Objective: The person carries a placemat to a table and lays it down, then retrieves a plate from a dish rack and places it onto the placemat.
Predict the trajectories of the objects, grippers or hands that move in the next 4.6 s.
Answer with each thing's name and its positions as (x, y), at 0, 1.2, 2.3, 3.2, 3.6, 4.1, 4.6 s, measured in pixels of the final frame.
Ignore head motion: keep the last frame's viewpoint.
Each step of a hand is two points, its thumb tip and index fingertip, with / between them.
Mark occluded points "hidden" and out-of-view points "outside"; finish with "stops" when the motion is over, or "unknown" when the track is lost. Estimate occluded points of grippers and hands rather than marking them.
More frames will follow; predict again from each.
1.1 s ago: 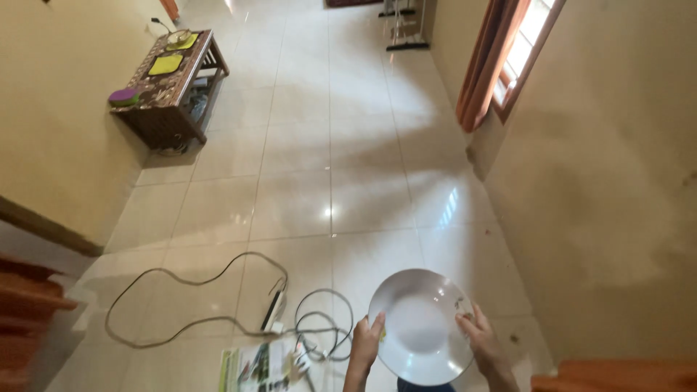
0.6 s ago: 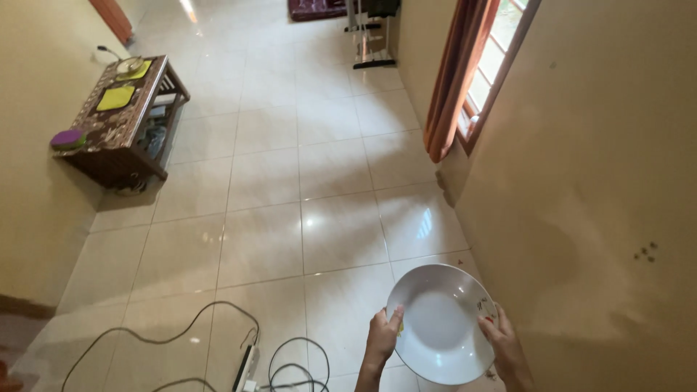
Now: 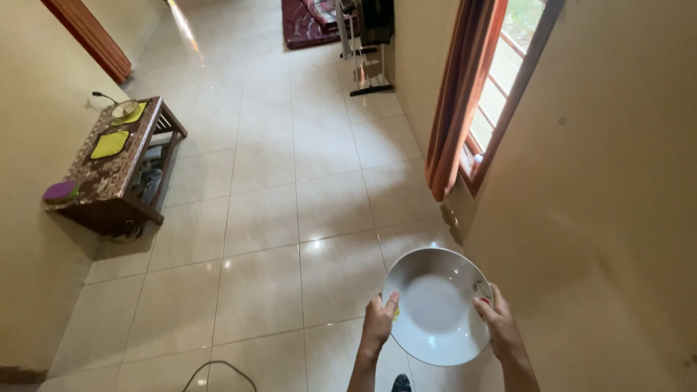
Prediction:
white plate: (438, 306) (419, 117) (368, 35) outside outside outside outside
left hand: (396, 291)/(393, 291) (390, 113)/(392, 117) (346, 30)/(349, 41) outside outside outside outside
right hand: (476, 297)/(474, 286) (442, 105)/(439, 101) (384, 29)/(383, 29) outside outside outside outside

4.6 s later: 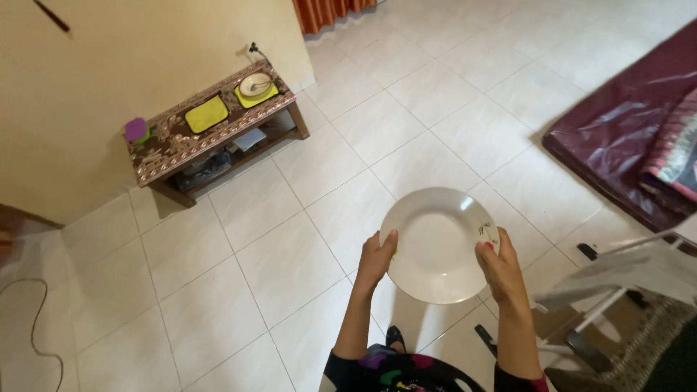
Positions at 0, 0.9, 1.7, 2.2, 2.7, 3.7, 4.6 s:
white plate: (439, 245) (358, 111) (280, 65) (240, 44) (221, 20) (153, 43) (168, 67)
left hand: (395, 232)/(396, 246) (324, 116)/(331, 130) (250, 71)/(258, 82) (214, 52)/(224, 63) (198, 29)/(204, 38) (127, 46)/(137, 56) (148, 72)/(155, 74)
right hand: (480, 244)/(481, 230) (379, 92)/(375, 89) (296, 47)/(295, 47) (252, 26)/(249, 26) (233, 5)/(232, 6) (167, 30)/(168, 29) (181, 58)/(183, 57)

